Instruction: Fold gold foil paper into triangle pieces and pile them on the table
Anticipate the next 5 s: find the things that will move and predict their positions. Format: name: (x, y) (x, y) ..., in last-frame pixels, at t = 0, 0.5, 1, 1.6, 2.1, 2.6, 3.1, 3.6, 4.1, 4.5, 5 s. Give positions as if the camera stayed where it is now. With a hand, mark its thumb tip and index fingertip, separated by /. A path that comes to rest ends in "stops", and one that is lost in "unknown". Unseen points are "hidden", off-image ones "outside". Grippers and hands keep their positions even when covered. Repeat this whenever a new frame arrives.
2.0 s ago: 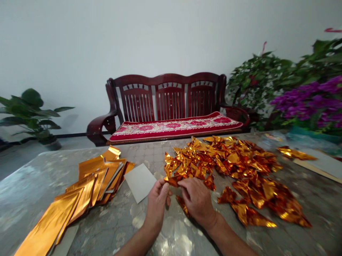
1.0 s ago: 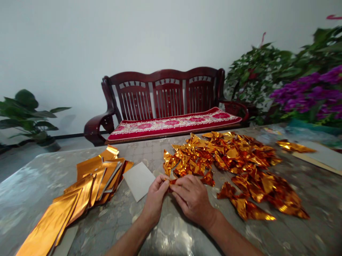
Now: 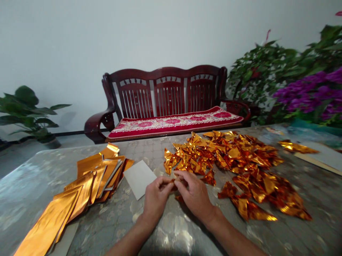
folded gold foil triangle: (170, 181) (171, 182) (177, 183) (175, 183) (177, 188) (172, 185) (168, 179) stops
left hand: (174, 182)/(173, 184) (174, 186)/(176, 184) (173, 185)/(177, 185) (173, 183)/(174, 184) (173, 185)/(173, 190) (169, 179)/(170, 183) (166, 173)/(165, 176) (179, 182)/(173, 174) (177, 184)/(171, 177) (177, 185)/(171, 178) (179, 185)/(174, 176)
right hand: (178, 181)/(174, 176) (178, 183)/(173, 179) (176, 182)/(173, 181) (178, 181)/(173, 180) (181, 184)/(176, 188) (187, 180)/(177, 179) (181, 187)/(174, 184) (182, 182)/(178, 182) (181, 184)/(177, 184) (181, 186)/(176, 184) (186, 182)/(177, 177)

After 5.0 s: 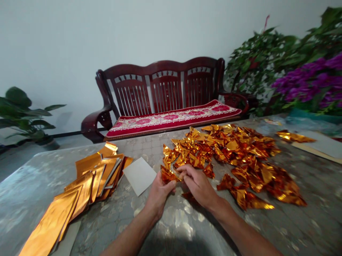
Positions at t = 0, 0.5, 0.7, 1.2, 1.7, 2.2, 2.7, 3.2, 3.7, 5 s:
folded gold foil triangle: (168, 176) (168, 176) (177, 169) hidden hidden hidden hidden hidden hidden hidden
folded gold foil triangle: (189, 198) (189, 198) (189, 198) (195, 195) (186, 181) (186, 181) (185, 162) hidden hidden hidden
folded gold foil triangle: hidden hidden hidden hidden hidden hidden hidden hidden (232, 131) (174, 176)
left hand: (178, 179)/(173, 171) (174, 175)/(170, 169) (173, 174)/(168, 167) (184, 199)/(188, 196) (172, 181)/(175, 175) (170, 181)/(174, 179) (161, 178)/(162, 170) (161, 180)/(164, 177) (163, 181)/(167, 180) (171, 177)/(173, 170)
right hand: (185, 176)/(176, 172) (184, 182)/(174, 182) (190, 175)/(180, 172) (218, 159)/(209, 154) (229, 177)/(217, 173) (227, 157)/(219, 153) (183, 181)/(179, 178) (216, 158)/(207, 155) (236, 134)/(229, 131) (177, 178)/(173, 187)

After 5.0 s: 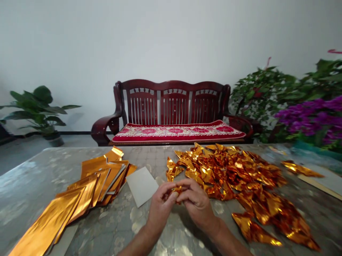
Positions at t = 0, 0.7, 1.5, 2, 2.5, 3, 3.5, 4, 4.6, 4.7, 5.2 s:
folded gold foil triangle: (178, 191) (176, 196) (178, 195) (176, 195) (174, 193) (176, 197) (174, 193) (183, 186) hidden hidden hidden
left hand: (176, 192)/(177, 185) (175, 192)/(177, 190) (175, 194)/(178, 195) (172, 192)/(176, 194) (174, 191)/(174, 193) (174, 194)/(174, 198) (171, 185)/(171, 189) (174, 188)/(171, 183) (171, 191)/(170, 189) (171, 192)/(171, 191) (175, 194)/(175, 191)
right hand: (182, 193)/(177, 203) (178, 190)/(181, 187) (178, 189)/(177, 188) (178, 191)/(177, 190) (177, 190)/(175, 189) (182, 194)/(177, 197) (185, 187)/(179, 184) (191, 187)/(186, 188) (232, 170)/(226, 170) (228, 169)/(223, 172) (220, 167)/(214, 168)

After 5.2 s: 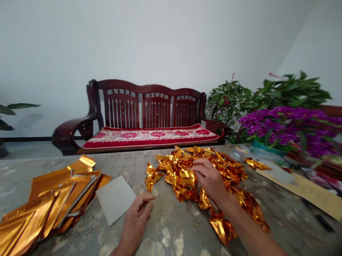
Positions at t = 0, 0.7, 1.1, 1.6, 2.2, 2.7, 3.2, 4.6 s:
folded gold foil triangle: (187, 176) (153, 204) (152, 203) (152, 202) (154, 208) (144, 198) (146, 193) (146, 194)
left hand: (153, 202)/(154, 199) (149, 200)/(152, 194) (148, 200)/(152, 200) (150, 201)/(152, 203) (151, 204)/(151, 211) (141, 190)/(141, 194) (146, 191)/(145, 189) (154, 202)/(149, 195)
right hand: (196, 169)/(190, 171) (160, 197)/(151, 200) (156, 195)/(154, 192) (156, 198)/(152, 197) (160, 203)/(153, 209) (165, 200)/(154, 197) (157, 198)/(153, 199) (159, 203)/(152, 202)

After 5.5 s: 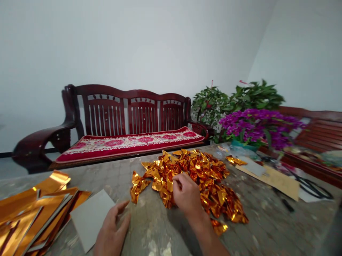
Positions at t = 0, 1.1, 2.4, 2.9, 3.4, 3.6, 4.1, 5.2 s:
folded gold foil triangle: hidden hidden hidden hidden (172, 154) (164, 170) (133, 210) (133, 215)
left hand: (130, 213)/(127, 203) (130, 218)/(134, 212) unknown
right hand: (177, 182)/(172, 183) (194, 166)/(192, 162) (167, 152)/(168, 148) (169, 158)/(170, 155) (175, 153)/(170, 151) (166, 163)/(161, 161) (137, 202)/(133, 195) (138, 209)/(138, 216)

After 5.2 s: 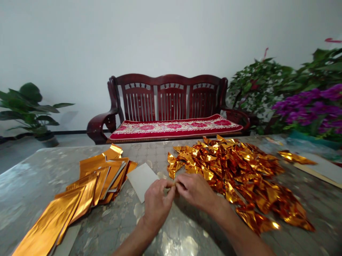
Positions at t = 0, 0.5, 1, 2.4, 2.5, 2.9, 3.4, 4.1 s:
folded gold foil triangle: (175, 187) (167, 181) (171, 177) (167, 181) (168, 181) (168, 180) (170, 179) (227, 165)
left hand: (173, 186)/(174, 189) (163, 172)/(163, 175) (171, 175)/(168, 174) (177, 186)/(171, 181) (177, 187)/(172, 181) (178, 184)/(171, 179) (176, 179)/(172, 175) (169, 186)/(165, 175)
right hand: (179, 184)/(179, 189) (187, 186)/(175, 179) (181, 184)/(178, 184) (180, 188)/(175, 184) (181, 189)/(174, 185) (182, 189)/(173, 183) (185, 184)/(178, 184) (235, 159)/(228, 153)

